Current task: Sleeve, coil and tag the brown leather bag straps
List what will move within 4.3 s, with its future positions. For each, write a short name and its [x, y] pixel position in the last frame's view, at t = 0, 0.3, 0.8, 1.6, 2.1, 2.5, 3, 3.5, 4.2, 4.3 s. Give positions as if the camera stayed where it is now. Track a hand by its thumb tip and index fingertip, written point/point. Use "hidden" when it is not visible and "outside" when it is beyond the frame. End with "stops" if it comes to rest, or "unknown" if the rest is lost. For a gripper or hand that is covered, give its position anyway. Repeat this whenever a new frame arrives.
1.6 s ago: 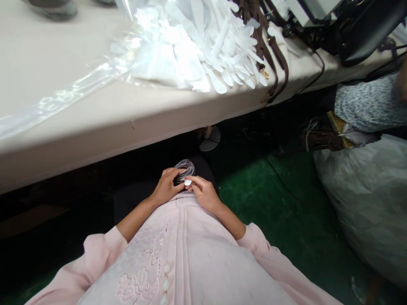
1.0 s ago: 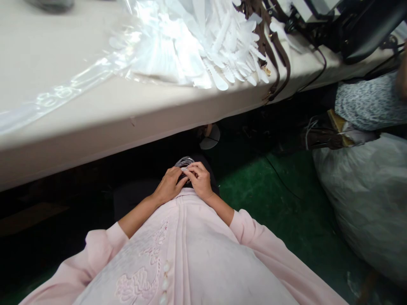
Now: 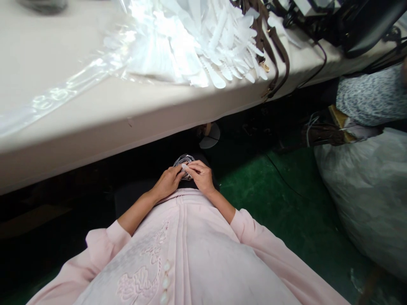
left hand: [185, 172]/[189, 165] [181, 167]/[180, 169] [179, 168]/[179, 171] [179, 166]/[179, 169] [179, 166]/[178, 171] [180, 168]/[181, 172] [179, 169]/[182, 169] [179, 168]/[180, 170] [183, 168]/[183, 170] [185, 169]/[185, 172]
right hand: [186, 168]/[184, 169] [183, 169]/[182, 170] [181, 168]/[182, 171] [182, 167]/[180, 167] [180, 167]/[176, 168] [183, 168]/[180, 168] [182, 169]/[181, 168] [184, 169]/[182, 174] [187, 169]/[188, 171] [187, 169]/[189, 175]

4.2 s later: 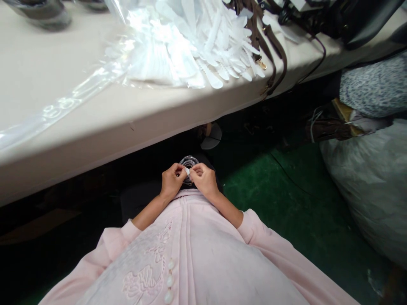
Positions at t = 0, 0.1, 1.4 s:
right hand: [189, 169]/[190, 171] [189, 170]/[191, 175] [192, 173]/[194, 181]

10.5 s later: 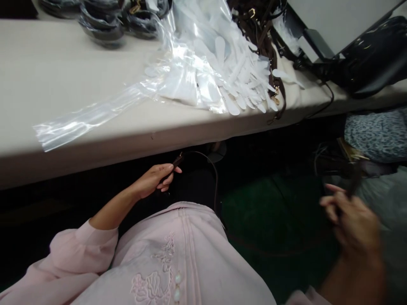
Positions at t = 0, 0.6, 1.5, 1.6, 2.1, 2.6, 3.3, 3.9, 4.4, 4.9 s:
brown leather strap with gold clasps: [215, 182] [201, 216] [190, 193] [192, 194] [198, 193] [192, 197] [185, 195] [186, 196] [188, 197] [184, 204]
left hand: [175, 167]/[181, 173] [194, 205]/[205, 203] [149, 166]/[149, 162] [159, 169]/[161, 166] [174, 184]/[180, 195] [157, 175]/[161, 168] [153, 177]/[161, 173] [170, 185]/[172, 179] [182, 191]/[183, 191] [170, 184]/[171, 185]
right hand: [312, 189]/[304, 186] [212, 183]/[204, 177] [209, 210]/[202, 213] [207, 211]/[200, 214] [214, 206]/[197, 204] [213, 210]/[200, 212] [205, 206]/[199, 211] [198, 200]/[196, 194] [181, 200]/[179, 189] [171, 204]/[170, 199]

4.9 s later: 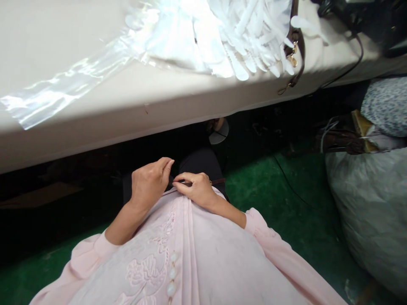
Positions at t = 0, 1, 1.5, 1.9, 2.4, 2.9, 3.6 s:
brown leather strap with gold clasps: [188, 182] [182, 175] [189, 163] [183, 173] [180, 172] stops
left hand: [172, 164]/[173, 164] [169, 163]/[168, 158] [187, 174]/[189, 166] [176, 163]/[184, 167] [175, 168]/[177, 164] [186, 175]/[187, 172] [188, 175]/[188, 171]
right hand: [175, 183]/[173, 178] [180, 180]/[180, 174] [183, 176]/[182, 167] [189, 177]/[185, 172] [190, 185]/[185, 180] [189, 177]/[191, 184] [193, 180]/[194, 185]

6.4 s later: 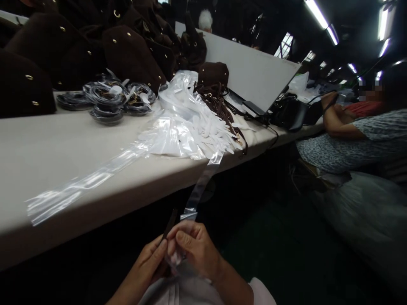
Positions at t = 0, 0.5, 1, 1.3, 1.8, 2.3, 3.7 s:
brown leather strap with gold clasps: [169, 227] [146, 227] [148, 245] [154, 255] [154, 238] [156, 233] [181, 237]
clear plastic sleeve: [194, 199] [183, 211] [185, 211] [188, 210] [194, 210] [184, 206] [194, 212]
left hand: [169, 242]/[179, 241] [163, 226]/[161, 233] [161, 229]/[157, 230] [161, 232]/[157, 232] [168, 235]/[172, 233] [169, 229]/[172, 230] [175, 267]/[181, 269]
right hand: [178, 233]/[169, 237] [196, 208]/[198, 198] [188, 275]/[191, 288] [174, 247]/[177, 228] [183, 222]/[183, 231] [179, 230]/[173, 233] [188, 213]/[187, 215]

